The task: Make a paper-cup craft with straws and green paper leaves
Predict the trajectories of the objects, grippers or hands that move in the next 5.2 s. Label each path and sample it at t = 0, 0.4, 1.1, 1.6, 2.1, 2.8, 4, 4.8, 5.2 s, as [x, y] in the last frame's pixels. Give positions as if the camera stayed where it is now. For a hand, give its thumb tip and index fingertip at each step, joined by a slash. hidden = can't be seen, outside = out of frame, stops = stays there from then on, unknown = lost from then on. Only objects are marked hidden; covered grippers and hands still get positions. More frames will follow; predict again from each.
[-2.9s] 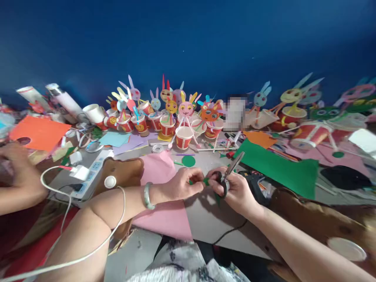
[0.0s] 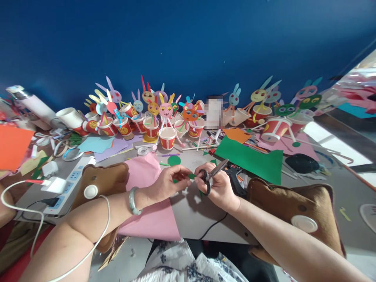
black-handled scissors: [211, 175] [208, 177] [209, 178] [209, 179] [234, 172] [205, 175] [212, 166] [207, 170] [201, 174]
small green paper circle: [192, 175] [190, 178] [190, 178] [190, 177] [186, 171] [190, 178] [185, 168] [190, 177] [183, 164]
left hand: [193, 182]/[191, 176] [192, 181]/[186, 181] [191, 182]/[186, 181] [191, 181]/[185, 180] [189, 174]/[182, 174] [191, 182]/[186, 182] [187, 169]/[182, 174] [190, 179]/[186, 179] [183, 165]/[178, 168]
right hand: [197, 177]/[199, 181] [195, 179]/[198, 182] [195, 178]/[197, 181] [194, 178]/[197, 182] [212, 167]/[210, 167] [193, 179]/[194, 182] [195, 172]/[197, 177] [193, 178]/[196, 181] [190, 187]/[196, 183]

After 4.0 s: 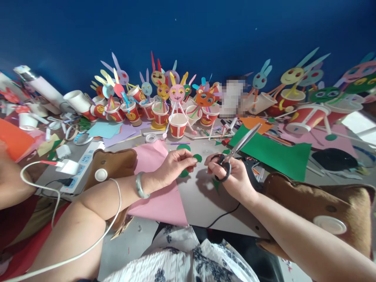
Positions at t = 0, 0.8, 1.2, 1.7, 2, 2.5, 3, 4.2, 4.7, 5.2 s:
black-handled scissors: [229, 157] [222, 161] [216, 165] [205, 169] [204, 169] [204, 168] [205, 169] [204, 169] [207, 165] [218, 164]
small green paper circle: [197, 158] [202, 167] [195, 154] [197, 154] [197, 156] [198, 156] [196, 155] [193, 155] [193, 154] [202, 177]
left hand: [199, 159]/[193, 164] [202, 169]/[197, 169] [196, 155]/[190, 158] [197, 157]/[195, 161] [197, 158]/[196, 162] [198, 159]/[196, 163] [196, 157]/[193, 161] [192, 156]/[188, 156] [192, 155]/[189, 157] [201, 178]/[196, 178]
right hand: [208, 162]/[209, 168] [205, 169]/[208, 172] [202, 178]/[208, 174] [200, 183]/[202, 180] [200, 183]/[201, 180] [201, 182]/[203, 180] [201, 182]/[206, 181] [198, 182]/[208, 183] [197, 174]/[210, 179] [202, 169]/[206, 173]

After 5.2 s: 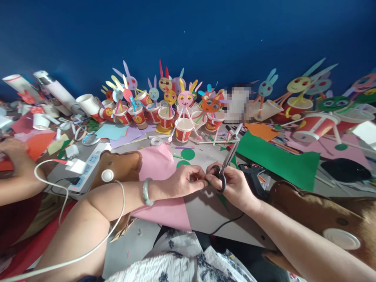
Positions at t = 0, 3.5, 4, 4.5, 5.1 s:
small green paper circle: [206, 182] [205, 174] stops

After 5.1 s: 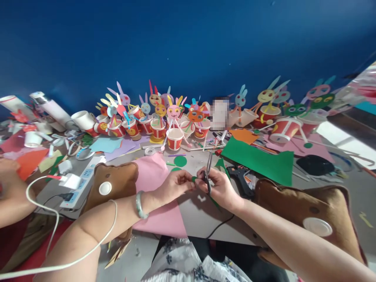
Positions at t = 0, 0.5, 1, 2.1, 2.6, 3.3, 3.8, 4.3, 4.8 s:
black-handled scissors: [207, 173] [206, 176] [208, 174] [209, 174] [209, 175] [209, 172] [198, 178] [197, 180] [203, 171]
small green paper circle: [194, 179] [193, 181] [193, 182] [194, 183] [194, 183] [186, 170] stops
left hand: [199, 185]/[193, 184] [196, 184]/[190, 187] [194, 185]/[190, 186] [196, 185]/[190, 187] [194, 185]/[190, 187] [186, 171]/[182, 175] [183, 169]/[178, 171] stops
right hand: [196, 180]/[201, 182] [197, 182]/[200, 184] [196, 182]/[200, 184] [198, 181]/[200, 184] [197, 183]/[202, 186] [196, 178]/[201, 182] [188, 188]/[203, 188] [186, 189]/[204, 188] [192, 179]/[202, 184]

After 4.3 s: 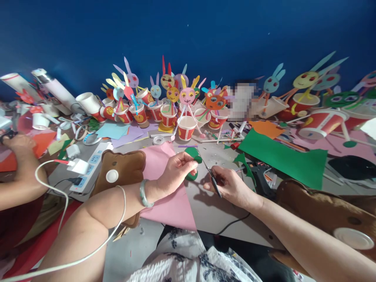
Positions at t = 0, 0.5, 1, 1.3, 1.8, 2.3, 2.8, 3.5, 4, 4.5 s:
black-handled scissors: [211, 175] [219, 166] [216, 172] [212, 173] [211, 173] [237, 161] [235, 164] [239, 153] [223, 166] [228, 160]
small green paper circle: [198, 160] [198, 162] [198, 160] [196, 159] [197, 160] [190, 152] [192, 166] hidden hidden hidden
jagged green paper strip: [241, 160] [241, 160] [241, 160] [241, 160] [241, 160] hidden hidden [256, 187] [210, 170] [204, 167]
left hand: [198, 162]/[192, 166] [199, 164]/[194, 165] [199, 162]/[193, 160] [197, 160]/[192, 159] [198, 161]/[192, 161] [189, 153]/[185, 153] [190, 165]/[189, 167] [190, 162]/[195, 157] [208, 174]/[203, 173] [200, 164]/[196, 164]
right hand: [199, 184]/[218, 183] [206, 173]/[216, 180] [205, 180]/[221, 182] [202, 180]/[221, 182] [202, 179]/[221, 182] [219, 167]/[227, 173] [240, 163]/[248, 160] [237, 163]/[246, 157] [211, 180]/[224, 174] [215, 172]/[215, 169]

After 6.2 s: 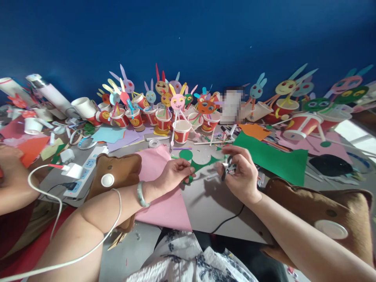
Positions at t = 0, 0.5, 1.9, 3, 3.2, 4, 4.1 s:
black-handled scissors: [226, 167] [206, 176] [203, 175] [204, 175] stops
jagged green paper strip: [204, 164] [191, 141] [199, 152] [198, 153] [199, 152] [202, 155] [202, 155]
left hand: [198, 166]/[189, 170] [188, 154]/[179, 158] [194, 167]/[187, 171] [195, 167]/[187, 171] [195, 167]/[186, 170] [192, 164]/[184, 168] [192, 164]/[184, 167]
right hand: [219, 165]/[230, 168] [198, 181]/[211, 181] [194, 186]/[208, 188] [196, 186]/[213, 188] [197, 185]/[213, 187] [198, 186]/[217, 188] [198, 186]/[217, 188]

